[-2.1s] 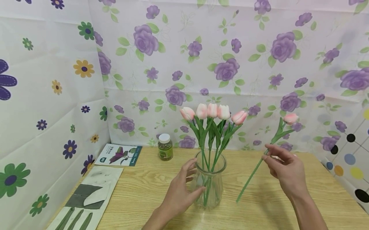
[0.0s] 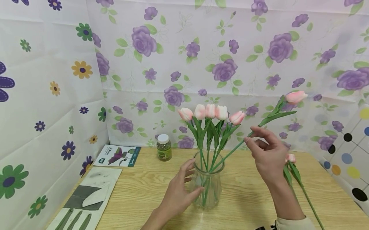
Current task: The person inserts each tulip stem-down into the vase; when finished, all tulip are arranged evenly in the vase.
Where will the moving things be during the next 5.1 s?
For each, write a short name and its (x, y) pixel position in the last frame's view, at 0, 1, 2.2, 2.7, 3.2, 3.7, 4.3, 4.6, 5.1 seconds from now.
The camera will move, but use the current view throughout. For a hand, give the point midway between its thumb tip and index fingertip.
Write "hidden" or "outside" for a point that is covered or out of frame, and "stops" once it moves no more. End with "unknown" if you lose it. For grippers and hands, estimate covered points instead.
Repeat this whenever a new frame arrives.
pink tulip with green stem: (254, 131) (233, 134) (214, 145) (212, 147) (211, 148) (208, 153) stops
right hand: (245, 134) (225, 143) (207, 153) (205, 155) (205, 156) (204, 158) (213, 153) (222, 149) (237, 149)

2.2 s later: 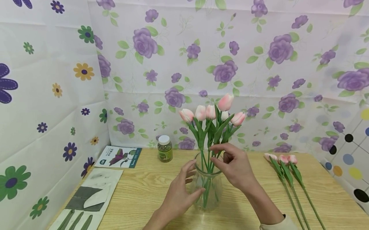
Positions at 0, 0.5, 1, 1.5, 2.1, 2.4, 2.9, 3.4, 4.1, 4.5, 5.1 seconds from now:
pink tulip with green stem: (215, 146) (212, 148) (212, 149) (209, 154) stops
right hand: (208, 154) (206, 156) (206, 157) (205, 158) (214, 154) (223, 149) (238, 149) (250, 151) (263, 156) (268, 160) (275, 170)

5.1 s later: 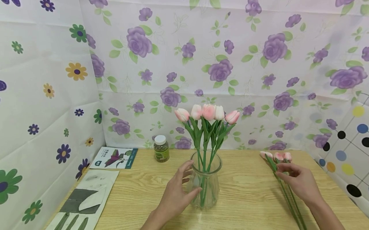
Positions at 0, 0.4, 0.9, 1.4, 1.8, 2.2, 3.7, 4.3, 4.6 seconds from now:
pink tulip with green stem: (283, 187) (283, 187) (283, 187) (283, 187) (283, 187) (281, 186) (271, 181) (269, 174) (269, 168)
right hand: (271, 168) (273, 172) (275, 176) (274, 180) (273, 182) (271, 185) (263, 176) (261, 168) (261, 163)

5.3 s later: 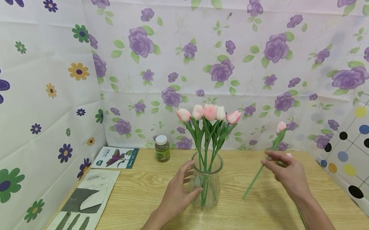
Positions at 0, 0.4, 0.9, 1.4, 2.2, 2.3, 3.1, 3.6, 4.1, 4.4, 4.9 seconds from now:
pink tulip with green stem: (267, 159) (265, 157) (263, 154) (261, 150) (254, 142) (253, 142) (246, 140) (235, 145) (225, 152) (220, 154) (217, 156)
right hand: (259, 155) (257, 153) (255, 150) (253, 146) (247, 139) (247, 138) (238, 138) (227, 144) (217, 152) (214, 156) (213, 158)

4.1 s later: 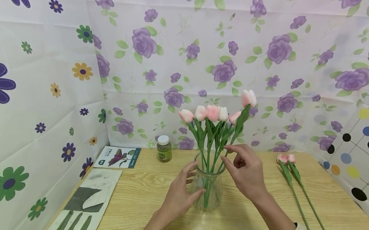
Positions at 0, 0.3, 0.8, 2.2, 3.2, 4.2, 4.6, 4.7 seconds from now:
pink tulip with green stem: (227, 152) (222, 155) stops
right hand: (220, 152) (216, 156) (215, 158) (262, 153) (283, 167) (285, 181) (283, 186) (282, 186)

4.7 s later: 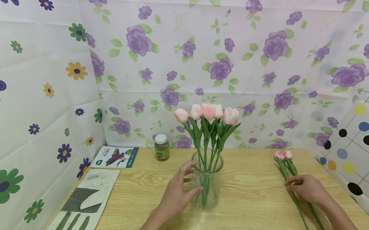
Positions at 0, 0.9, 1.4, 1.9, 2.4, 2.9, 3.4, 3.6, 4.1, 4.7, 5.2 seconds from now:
pink tulip with green stem: (290, 187) (288, 185) (286, 181) (282, 175) (277, 168) (271, 162) (268, 157) (266, 153) (263, 146) (258, 136) (254, 131)
right hand: (280, 183) (278, 184) (276, 175) (274, 169) (268, 163) (264, 158) (261, 152) (259, 149) (257, 142) (254, 132) (249, 129)

